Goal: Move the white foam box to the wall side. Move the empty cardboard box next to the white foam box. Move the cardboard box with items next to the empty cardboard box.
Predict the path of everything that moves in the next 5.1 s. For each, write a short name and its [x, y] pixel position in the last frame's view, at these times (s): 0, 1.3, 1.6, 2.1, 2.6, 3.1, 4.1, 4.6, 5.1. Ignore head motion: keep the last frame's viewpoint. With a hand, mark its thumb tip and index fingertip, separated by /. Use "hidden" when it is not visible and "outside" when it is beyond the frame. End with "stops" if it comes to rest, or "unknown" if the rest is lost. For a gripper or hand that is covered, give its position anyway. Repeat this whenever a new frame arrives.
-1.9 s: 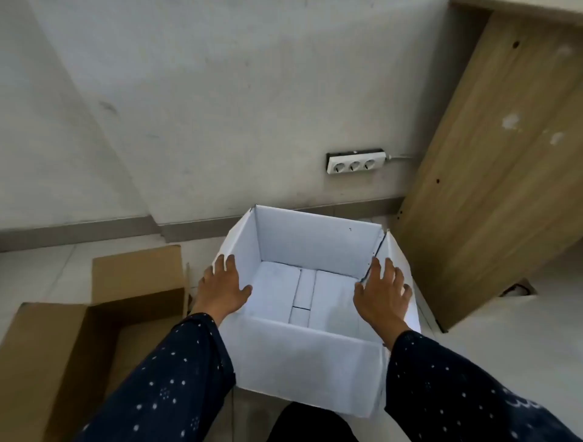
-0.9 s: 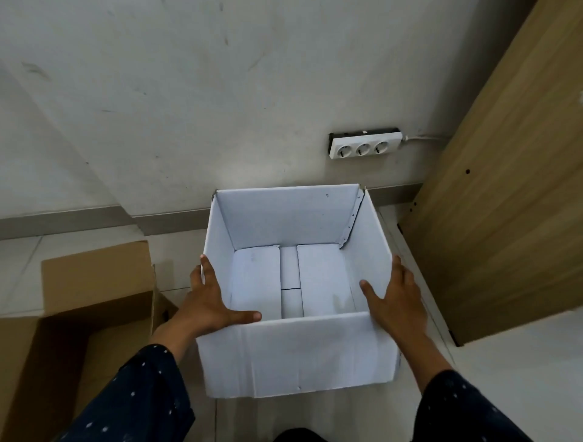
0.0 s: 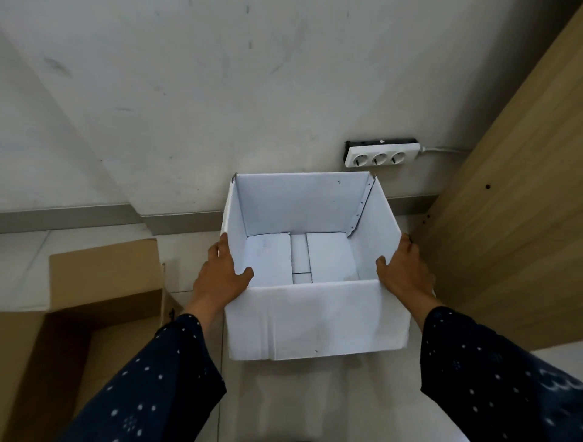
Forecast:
white box: [312, 264] [308, 251] stops
plain brown cardboard box: [87, 342] [96, 349] [91, 345] [87, 339] [81, 332] [122, 286] [91, 290] stops
left hand: [247, 267]/[220, 235] outside outside outside outside outside outside outside outside
right hand: [379, 258]/[402, 236] [68, 422]/[114, 353] [95, 347]/[123, 300] [120, 347]/[130, 326] [138, 291]/[160, 270] [167, 277]/[180, 268] outside outside outside

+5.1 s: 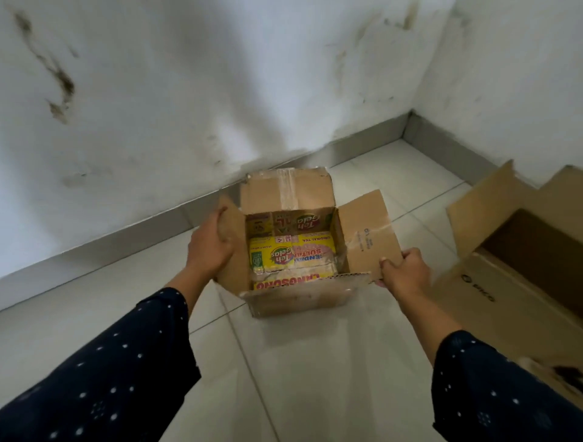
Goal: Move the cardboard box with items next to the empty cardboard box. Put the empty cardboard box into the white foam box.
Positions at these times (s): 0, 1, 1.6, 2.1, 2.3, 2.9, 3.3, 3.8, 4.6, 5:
plain brown cardboard box: [524, 273] [524, 273] [524, 273] [560, 298] [560, 299] outside outside hidden outside outside
taped cardboard box with yellow printed contents: [293, 248] [379, 190] [415, 178] stops
left hand: [230, 240]/[224, 206] [341, 175]/[324, 160] [491, 187]/[481, 162] [497, 231]/[494, 185] [498, 223]/[495, 206] outside unknown
right hand: [383, 262]/[396, 260] [388, 218]/[407, 211] outside outside outside outside unknown

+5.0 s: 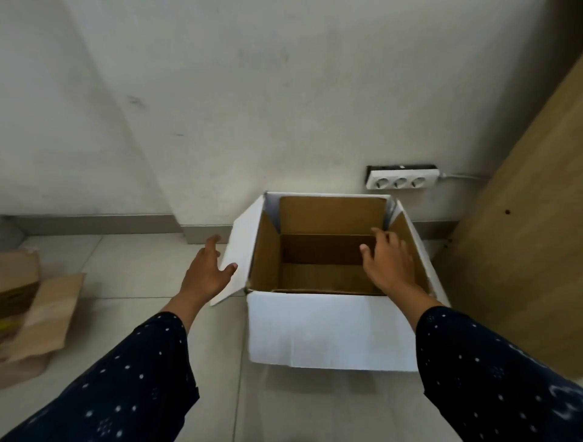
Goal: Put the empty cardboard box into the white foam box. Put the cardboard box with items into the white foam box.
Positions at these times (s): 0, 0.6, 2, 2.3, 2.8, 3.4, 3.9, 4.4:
white box: [332, 305] [332, 305] [332, 305] [332, 305] [332, 305] [332, 305] [336, 311] [295, 298]
plain brown cardboard box: [328, 253] [328, 253] [328, 253] [328, 253] [328, 253] [328, 253] [333, 240] [294, 231]
taped cardboard box with yellow printed contents: [25, 319] [25, 319] [123, 243] [205, 196] [337, 201] [330, 246] [325, 268] [296, 260]
left hand: [238, 264]/[219, 238] outside outside [45, 215]/[56, 222] [253, 198]/[253, 202] [265, 234]/[261, 236] [277, 267]/[254, 241] [237, 260]/[217, 234]
right hand: [363, 244]/[375, 230] [50, 297]/[66, 278] [130, 243]/[149, 221] [258, 199]/[281, 177] [432, 214]/[460, 197] [406, 256]/[425, 243] [385, 266]/[418, 247] [343, 255]/[374, 236]

